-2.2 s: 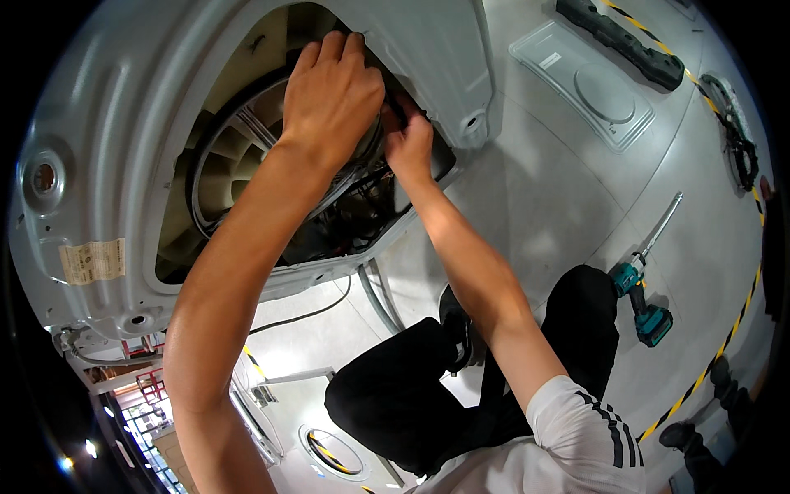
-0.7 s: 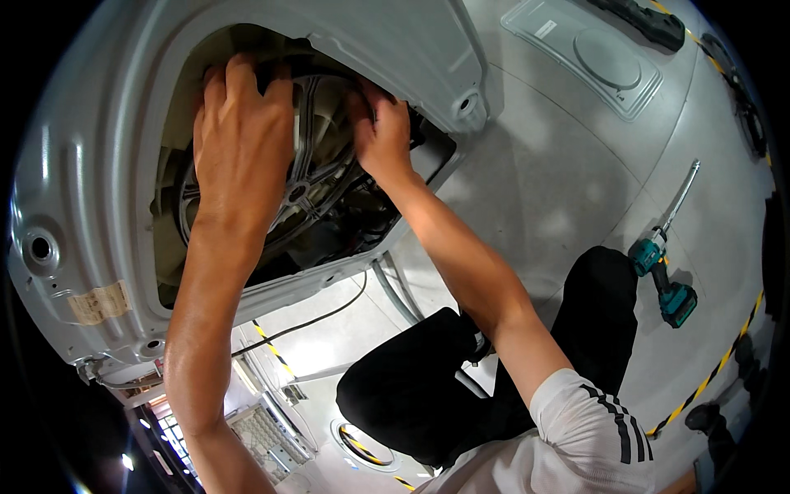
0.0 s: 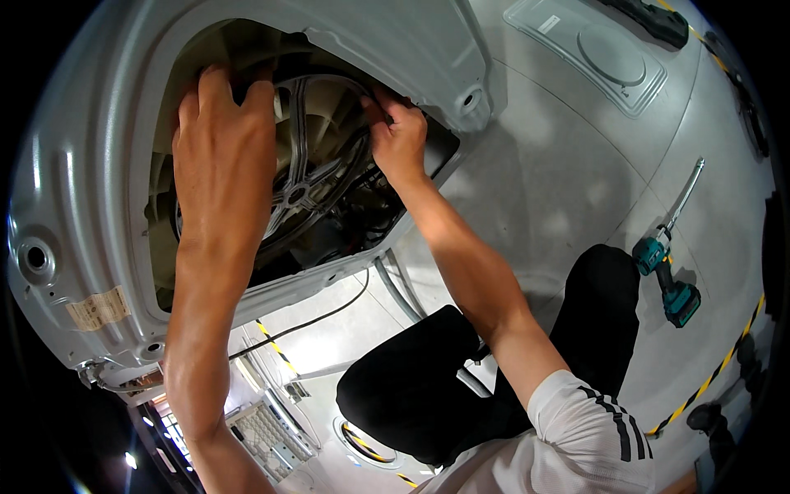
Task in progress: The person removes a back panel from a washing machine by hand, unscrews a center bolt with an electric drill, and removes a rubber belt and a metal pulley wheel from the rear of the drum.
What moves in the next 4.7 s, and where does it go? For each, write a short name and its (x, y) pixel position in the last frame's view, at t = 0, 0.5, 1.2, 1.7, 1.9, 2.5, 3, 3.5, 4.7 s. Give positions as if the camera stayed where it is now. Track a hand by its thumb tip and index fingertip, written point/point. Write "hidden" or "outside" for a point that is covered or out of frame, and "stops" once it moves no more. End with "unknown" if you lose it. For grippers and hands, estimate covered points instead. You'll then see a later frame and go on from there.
black rubber drive belt: (323, 69) (356, 79) (368, 93) (362, 86) (352, 76) (349, 78) (324, 78) (324, 80) (336, 79)
left hand: (237, 124)/(253, 79) (336, 111)/(336, 91) (347, 96)/(343, 95) (336, 96)/(329, 94) (321, 93)/(318, 83) (315, 99)/(314, 86) (282, 109)/(292, 72) (249, 118)/(278, 73) (286, 98)/(290, 83)

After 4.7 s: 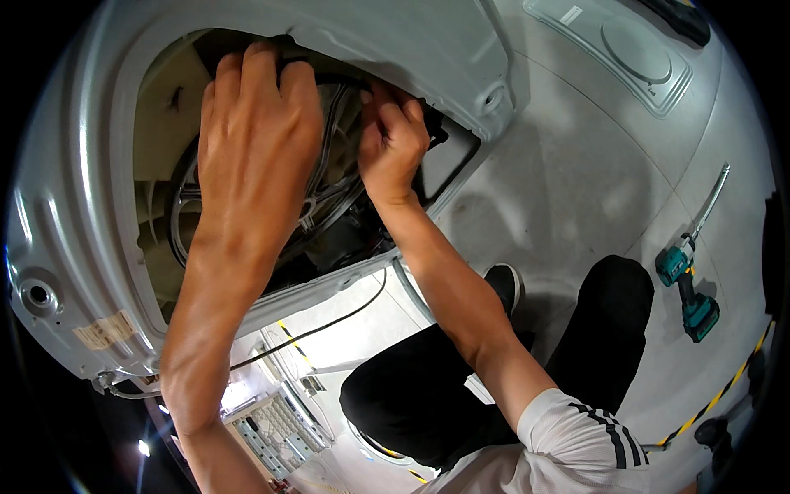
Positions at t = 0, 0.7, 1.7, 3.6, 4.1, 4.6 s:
black rubber drive belt: (339, 79) (321, 80) (334, 81) (372, 91) (364, 91) (353, 94)
left hand: (282, 106)/(284, 90) (206, 164)/(240, 90) (257, 119)/(259, 100) (345, 113)/(345, 100) (333, 114)/(335, 94) (316, 118)/(318, 96)
right hand: (372, 101)/(372, 82) (381, 112)/(383, 89) (381, 107)/(383, 89) (386, 121)/(390, 98) (386, 118)/(389, 98) (377, 114)/(382, 100)

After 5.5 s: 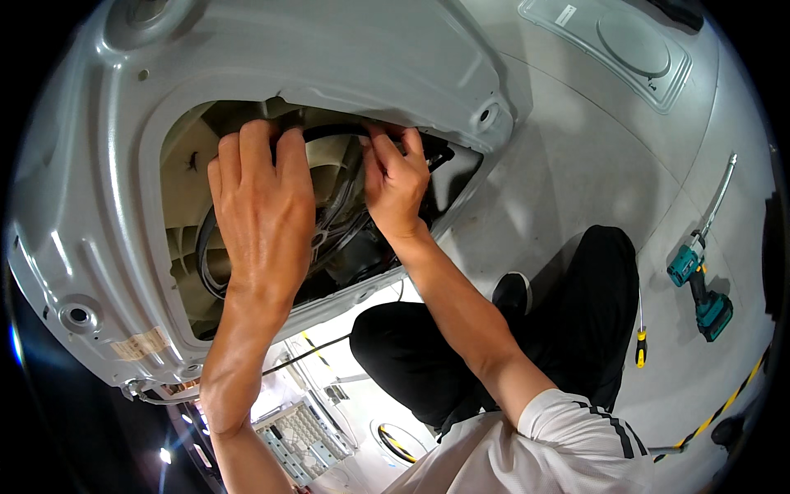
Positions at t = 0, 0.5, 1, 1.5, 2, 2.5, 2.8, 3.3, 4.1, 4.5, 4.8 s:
black rubber drive belt: (336, 130) (335, 130) (341, 131) (322, 133) (343, 124) (325, 127) (326, 128) (330, 126) (348, 121) (323, 125) (313, 133)
left hand: (291, 168)/(293, 133) (294, 168)/(297, 136) (308, 160)/(312, 129) (278, 174)/(288, 132) (265, 180)/(283, 130) (248, 193)/(262, 143) (252, 175)/(260, 144) (261, 175)/(275, 131) (287, 161)/(295, 129) (249, 186)/(256, 145) (234, 188)/(238, 155)
right hand: (372, 140)/(371, 121) (368, 143)/(367, 122) (365, 143)/(364, 124) (352, 143)/(350, 120) (386, 150)/(393, 126) (383, 142)/(382, 123) (381, 144)/(385, 122) (377, 146)/(382, 123) (394, 147)/(411, 126) (383, 140)/(392, 123) (378, 147)/(387, 127)

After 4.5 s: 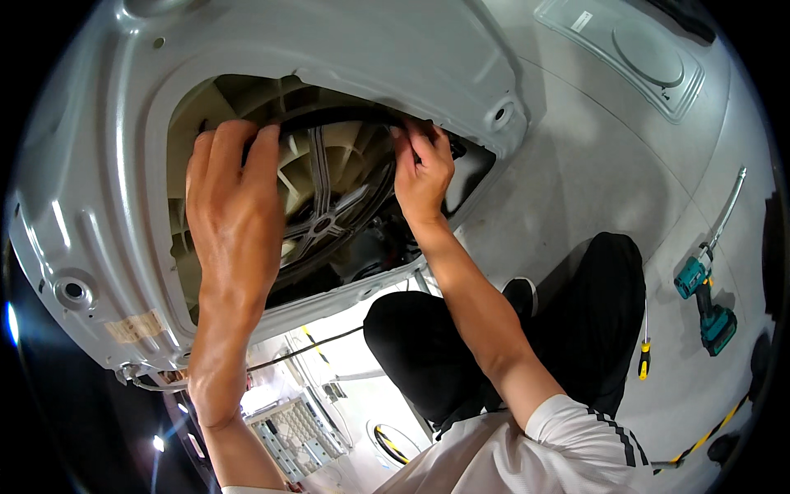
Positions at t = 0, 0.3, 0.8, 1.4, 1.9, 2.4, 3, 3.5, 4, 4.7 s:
black rubber drive belt: (336, 115) (324, 124) (329, 128) (339, 140) (324, 167) (314, 246) (339, 309) (324, 411) (366, 440) (448, 455)
left hand: (256, 172)/(266, 128) (241, 172)/(247, 137) (271, 183)/(276, 137) (262, 178)/(266, 146) (237, 210)/(238, 195) (271, 305)/(271, 295) (309, 352)/(303, 335) (335, 427)/(303, 434) (303, 420)/(288, 399) (469, 482)/(476, 480)
right hand: (396, 135)/(405, 118) (390, 142)/(400, 121) (386, 149)/(397, 120) (416, 149)/(421, 128) (421, 155)/(420, 136) (435, 174)/(426, 163) (460, 222)/(448, 210) (514, 252)/(507, 237) (553, 305)/(547, 277) (570, 279)/(560, 265)

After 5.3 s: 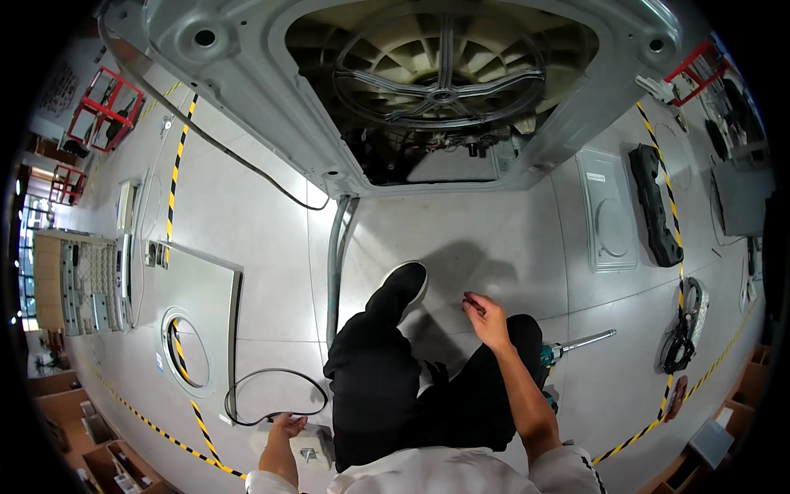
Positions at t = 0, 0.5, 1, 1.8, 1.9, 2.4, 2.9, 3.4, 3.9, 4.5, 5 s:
spoked metal pulley wheel: (442, 94) (442, 94) (443, 97) (444, 161) (452, 178) (457, 241) (397, 273) (287, 278) (241, 331) (228, 330) (227, 331)
left hand: (289, 411)/(295, 414) (362, 172)/(373, 173) (399, 77)/(395, 92) (397, 133)/(398, 141) (408, 148)/(409, 157) (411, 225)/(417, 222) (314, 294)/(287, 264) (235, 316)/(236, 311) (235, 369)/(243, 368) (239, 368)/(245, 358) (231, 354)/(246, 353)
right hand: (468, 304)/(467, 294) (506, 127)/(487, 133) (495, 69)/(485, 84) (503, 149)/(486, 155) (509, 167)/(493, 172) (501, 247)/(494, 244) (444, 271)/(437, 263) (323, 266)/(327, 256) (390, 293)/(396, 285) (430, 310)/(434, 301) (443, 324)/(447, 314)

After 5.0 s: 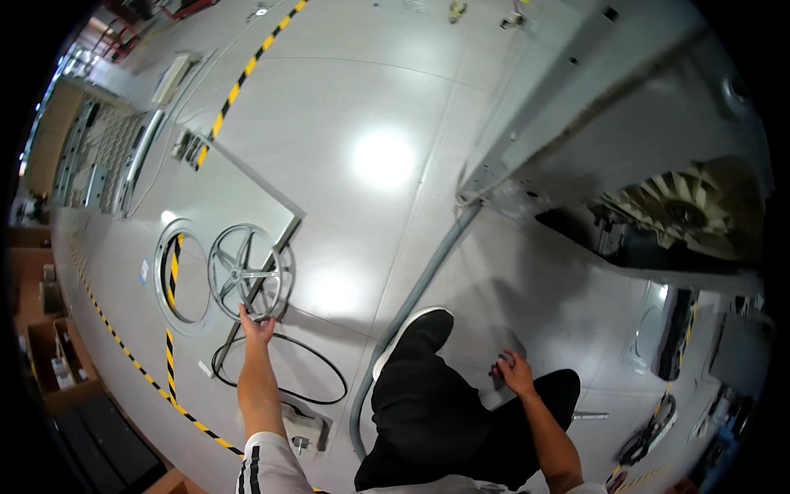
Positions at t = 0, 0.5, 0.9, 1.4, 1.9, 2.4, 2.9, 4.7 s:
spoked metal pulley wheel: (243, 273) (237, 267) (241, 271) (269, 298) (269, 298) (269, 298) (269, 298) hidden
left hand: (240, 302)/(255, 303) (241, 296)/(241, 307) (264, 293)/(254, 282) (419, 296)/(428, 269) (623, 264)/(674, 240) (642, 168)/(699, 173) (641, 165)/(683, 154) (662, 173)/(676, 147)
right hand: (499, 362)/(503, 352) (509, 363)/(512, 352) (542, 365)/(544, 352) (565, 382)/(565, 368) (561, 381)/(563, 370) (560, 399)/(565, 389) (558, 389)/(563, 380) (551, 375)/(552, 365)

